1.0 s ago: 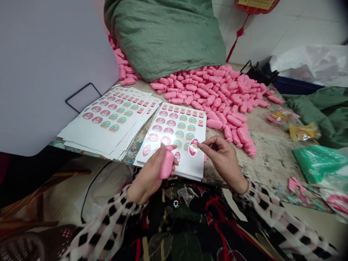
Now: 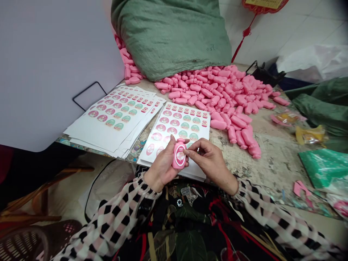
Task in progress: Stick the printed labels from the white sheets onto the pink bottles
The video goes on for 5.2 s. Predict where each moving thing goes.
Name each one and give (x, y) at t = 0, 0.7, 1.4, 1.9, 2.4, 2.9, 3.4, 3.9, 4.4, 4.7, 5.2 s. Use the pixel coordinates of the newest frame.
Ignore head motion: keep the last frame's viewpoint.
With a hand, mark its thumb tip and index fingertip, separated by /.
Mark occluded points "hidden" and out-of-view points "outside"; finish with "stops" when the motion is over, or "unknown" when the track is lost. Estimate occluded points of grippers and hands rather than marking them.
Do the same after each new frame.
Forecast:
pink plastic bottle: (179, 155) (181, 158) (187, 165) (118, 184) hidden hidden hidden hidden hidden hidden hidden
pink plastic bottle: hidden hidden hidden hidden hidden (231, 135) (202, 157) (167, 160) (172, 163) (172, 164) (176, 177)
pink oval label: (180, 155) (182, 157) (188, 168) (116, 183) hidden hidden hidden hidden hidden hidden hidden
small thin metal pick: (186, 150) (191, 153) (198, 156) (203, 158) (227, 142) (224, 147) (219, 154) (191, 150) (186, 153) (186, 154) (183, 155)
left hand: (174, 136)/(188, 141) (189, 165)/(189, 147) (197, 185)/(196, 153) (126, 182)/(125, 166) (129, 182)/(125, 180) (132, 176)/(129, 171) (193, 170)/(190, 149) (173, 162)/(174, 155) (175, 166)/(174, 155) (175, 165)/(174, 154) (176, 181)/(185, 164)
right hand: (187, 151)/(190, 153) (191, 154)/(191, 153) (186, 156)/(187, 150) (200, 159)/(198, 158) (226, 143)/(222, 141) (229, 131)/(228, 126) (209, 157)/(203, 152) (193, 151)/(191, 151) (188, 154)/(188, 156) (188, 155)/(187, 158) (183, 155)/(187, 158)

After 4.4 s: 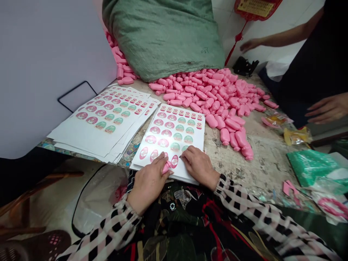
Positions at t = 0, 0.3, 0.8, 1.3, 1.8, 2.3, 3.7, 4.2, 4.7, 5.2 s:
pink plastic bottle: (166, 167) (166, 168) (171, 182) (171, 182) (164, 162) (169, 160) (161, 182) (116, 199) hidden hidden
pink plastic bottle: hidden hidden hidden hidden hidden hidden (211, 127) (211, 127) (210, 131) (162, 174)
pink oval label: (175, 161) (175, 161) (175, 161) (177, 154) (173, 157) (171, 160) (162, 184) hidden hidden hidden
small thin metal pick: (181, 157) (181, 158) (178, 158) (182, 153) (180, 153) (177, 155) hidden (195, 154) hidden hidden
left hand: (169, 170)/(169, 158) (169, 170)/(169, 157) (171, 186)/(180, 168) (169, 186)/(181, 169) (160, 146)/(172, 147) (164, 144)/(176, 145) (168, 204)/(163, 158) unknown
right hand: (183, 157)/(183, 159) (183, 159)/(182, 161) (178, 159)/(182, 161) (182, 153)/(184, 157) (179, 154)/(184, 155) (176, 157)/(181, 158) (168, 185)/(169, 174) (194, 155)/(192, 154) (208, 131)/(211, 125) (167, 164)/(164, 157)

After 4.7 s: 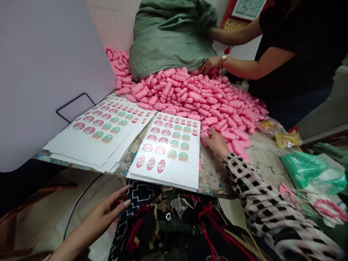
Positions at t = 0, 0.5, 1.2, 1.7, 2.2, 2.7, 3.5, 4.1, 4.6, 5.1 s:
pink plastic bottle: (205, 137) (157, 181) (153, 175) (151, 175) (151, 176) (150, 176) (156, 188) (135, 188) (154, 171) (155, 171)
pink oval label: (161, 166) (161, 166) (161, 166) (161, 166) (161, 166) (161, 166) (160, 167) (167, 158) (159, 169) (159, 170)
small thin metal pick: hidden hidden (169, 161) (168, 162) (168, 162) (168, 163) (166, 164) (174, 155) (167, 165) (168, 165)
left hand: (130, 200)/(132, 187) (159, 168)/(163, 165) (159, 177)/(155, 162) (158, 177)/(154, 162) (158, 177)/(154, 161) (158, 177)/(154, 161) (161, 193)/(168, 172) (151, 182)/(153, 167) (152, 153)/(167, 155) (156, 154)/(167, 155)
right hand: (204, 137)/(206, 131) (164, 172)/(161, 164) (171, 162)/(171, 164) (170, 163)/(170, 165) (170, 163)/(170, 165) (170, 164)/(169, 166) (165, 164)/(168, 167) (172, 155)/(176, 158) (165, 166)/(170, 167) (166, 166)/(170, 167)

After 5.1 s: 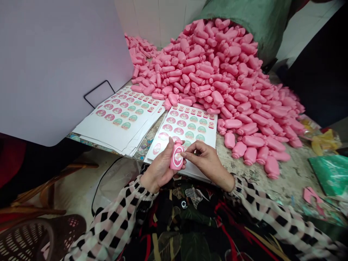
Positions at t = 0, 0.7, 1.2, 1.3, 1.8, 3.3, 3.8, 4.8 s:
pink plastic bottle: (177, 156) (161, 176) hidden hidden hidden hidden hidden hidden
pink plastic bottle: (229, 140) (229, 140) (230, 136) (230, 135) (206, 141) (156, 159) (155, 160) (156, 162)
pink oval label: (178, 157) (162, 177) hidden hidden hidden hidden hidden hidden
pink oval label: (166, 151) (166, 151) (166, 151) (166, 151) (166, 151) (166, 151) (166, 152) (173, 146)
small thin metal pick: (185, 153) (190, 156) hidden hidden hidden (172, 148) (170, 149) (179, 144)
left hand: (175, 141)/(184, 144) (169, 189)/(167, 164) (142, 183)/(143, 169) (149, 180)/(149, 169) (164, 169)/(168, 159) (164, 161)/(161, 149) stops
right hand: (183, 154)/(187, 156) (183, 158)/(186, 157) (227, 136)/(233, 134) (226, 136)/(232, 133) (203, 143)/(204, 137) (174, 150)/(173, 152) (169, 150)/(173, 152) (178, 145)/(180, 148)

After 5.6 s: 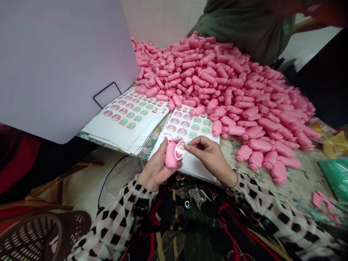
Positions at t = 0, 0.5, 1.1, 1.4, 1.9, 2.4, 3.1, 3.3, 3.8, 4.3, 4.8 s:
pink plastic bottle: (172, 154) (179, 155) (181, 156) (181, 159) (152, 175) (125, 183) hidden hidden hidden hidden hidden
pink plastic bottle: (216, 128) (216, 128) (216, 128) (216, 128) (216, 128) (216, 128) (217, 126) (212, 129) (164, 168) (167, 166) (168, 167)
pink oval label: (180, 150) (181, 154) (183, 155) (183, 158) (151, 178) hidden hidden hidden hidden hidden hidden
small thin metal pick: (186, 146) (187, 150) (191, 152) (190, 152) (189, 152) (191, 153) (212, 138) (219, 133) (182, 145) (169, 144) (168, 144)
left hand: (170, 139)/(179, 141) (177, 137)/(188, 141) (191, 159)/(190, 146) (191, 166)/(190, 152) (158, 172)/(161, 166) (129, 179)/(125, 179) (172, 165)/(177, 158) (175, 166)/(179, 154) (174, 171)/(173, 166) (167, 168)/(169, 156) (166, 170)/(170, 158)
right hand: (187, 146)/(190, 148) (188, 151)/(190, 152) (190, 152)/(191, 153) (187, 152)/(190, 148) (190, 153)/(189, 150) (190, 153)/(189, 151) (215, 134)/(219, 129) (213, 135)/(215, 133) (179, 151)/(176, 150) (170, 144)/(171, 145) (169, 144)/(170, 146)

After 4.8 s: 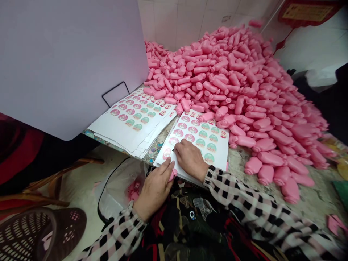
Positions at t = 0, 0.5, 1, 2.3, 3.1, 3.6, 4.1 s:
pink plastic bottle: (173, 174) (172, 174) (171, 175) (187, 164) (193, 166) (200, 179) (131, 194)
pink oval label: (167, 154) (167, 154) (167, 155) (193, 162) (195, 163) (199, 177) hidden
small thin metal pick: (175, 149) (174, 152) (173, 151) (199, 157) (203, 160) (205, 157) (228, 159)
left hand: (171, 177)/(176, 164) (171, 177)/(177, 163) (172, 176)/(179, 163) (182, 145)/(195, 152) (198, 161)/(200, 153) (206, 180)/(205, 172) (129, 182)/(126, 179)
right hand: (176, 150)/(177, 152) (176, 152)/(175, 155) (172, 152)/(175, 154) (200, 158)/(203, 161) (199, 162)/(202, 164) (195, 160)/(199, 155) (220, 160)/(220, 157)

